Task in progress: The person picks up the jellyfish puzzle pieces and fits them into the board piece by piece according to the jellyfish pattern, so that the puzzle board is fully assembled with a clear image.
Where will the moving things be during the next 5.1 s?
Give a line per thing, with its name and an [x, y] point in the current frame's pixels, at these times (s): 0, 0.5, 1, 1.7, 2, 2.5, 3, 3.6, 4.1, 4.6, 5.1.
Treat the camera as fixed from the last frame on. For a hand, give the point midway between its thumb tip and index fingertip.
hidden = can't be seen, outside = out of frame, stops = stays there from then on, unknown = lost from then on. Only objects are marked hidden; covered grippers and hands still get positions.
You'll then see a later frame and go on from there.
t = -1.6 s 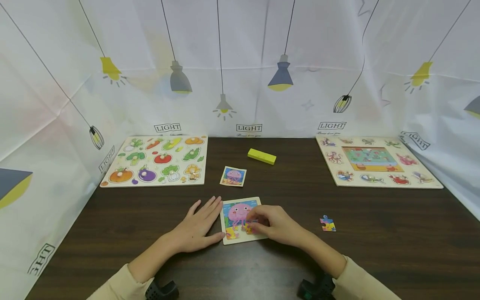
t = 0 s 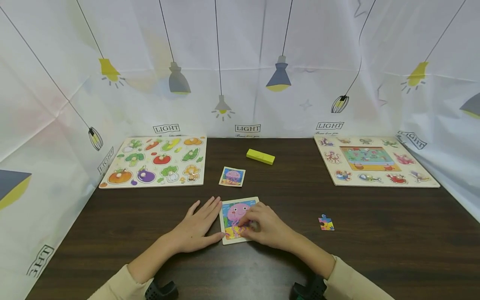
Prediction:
blue and yellow corner puzzle piece: [326, 223] [326, 223] [326, 223] [326, 223] [326, 223] [327, 224] [326, 223] [326, 221] [325, 219] [314, 216] [298, 215]
right hand: [248, 229] [256, 228] [279, 218] [314, 217] [325, 219] [329, 221] [329, 221] [329, 220] [328, 214] [318, 207] [302, 205]

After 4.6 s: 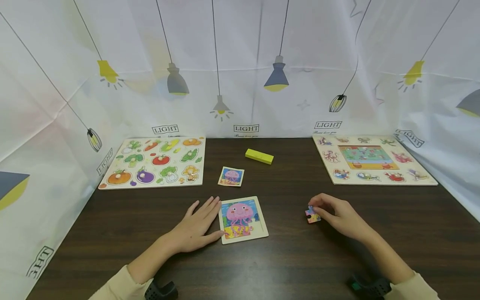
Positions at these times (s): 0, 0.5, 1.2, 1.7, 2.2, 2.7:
blue and yellow corner puzzle piece: [313, 215] [297, 214] [275, 216] [263, 221] [255, 225] [255, 227]
right hand: [317, 206] [301, 204] [281, 206] [270, 211] [263, 217] [262, 219]

